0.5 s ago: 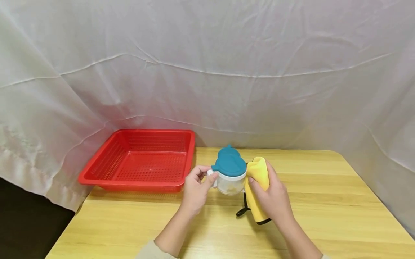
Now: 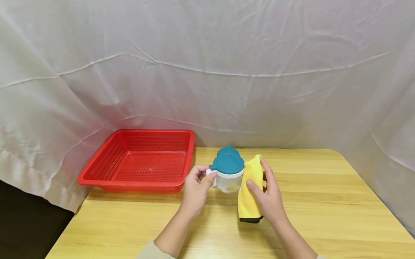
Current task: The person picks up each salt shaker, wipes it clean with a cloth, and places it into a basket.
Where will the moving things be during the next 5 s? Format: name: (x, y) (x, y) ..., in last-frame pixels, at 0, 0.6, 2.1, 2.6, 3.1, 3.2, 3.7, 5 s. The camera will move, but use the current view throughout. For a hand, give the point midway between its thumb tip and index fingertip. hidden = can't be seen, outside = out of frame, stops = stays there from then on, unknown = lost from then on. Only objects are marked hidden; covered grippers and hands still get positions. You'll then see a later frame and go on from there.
clear salt shaker with teal lid: (228, 173) (230, 175) (222, 169) (220, 168) (224, 168) (225, 168) (227, 171) (230, 171)
yellow cloth with black trim: (250, 190) (248, 193) (240, 190) (234, 186) (228, 189) (227, 191) (224, 196) (231, 192)
right hand: (254, 169) (254, 170) (240, 181) (237, 184) (230, 190) (228, 191) stops

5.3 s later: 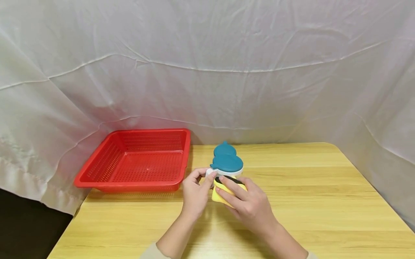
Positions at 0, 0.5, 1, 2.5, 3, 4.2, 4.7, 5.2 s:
left hand: (216, 171) (213, 170) (215, 170) (218, 172) (220, 174) (213, 168) (209, 166) (207, 165)

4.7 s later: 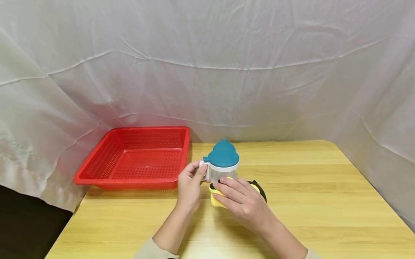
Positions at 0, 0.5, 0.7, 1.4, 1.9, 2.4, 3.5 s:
yellow cloth with black trim: (224, 195) (228, 189) (230, 186) (226, 192) (232, 186) (230, 189) (226, 194)
right hand: (220, 195) (226, 190) (228, 188) (223, 192) (231, 187) (228, 193) (224, 196)

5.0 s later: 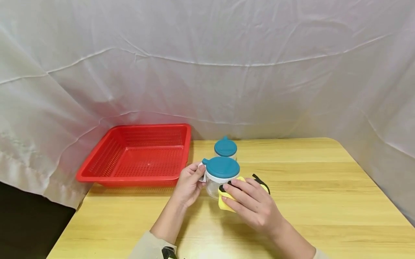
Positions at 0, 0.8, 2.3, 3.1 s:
yellow cloth with black trim: (231, 196) (226, 200) (236, 191) (240, 188)
right hand: (227, 199) (222, 203) (232, 196) (237, 189)

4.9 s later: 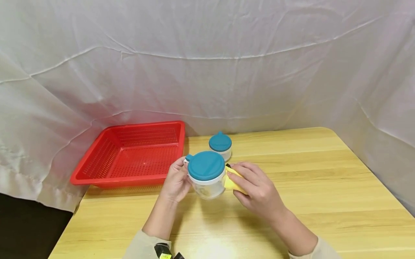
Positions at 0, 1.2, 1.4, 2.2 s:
clear salt shaker with teal lid: (207, 174) (215, 188) (211, 189) (209, 198)
yellow cloth with black trim: (233, 181) (241, 175) (237, 180) (235, 184)
left hand: (192, 162) (201, 171) (199, 172) (203, 177)

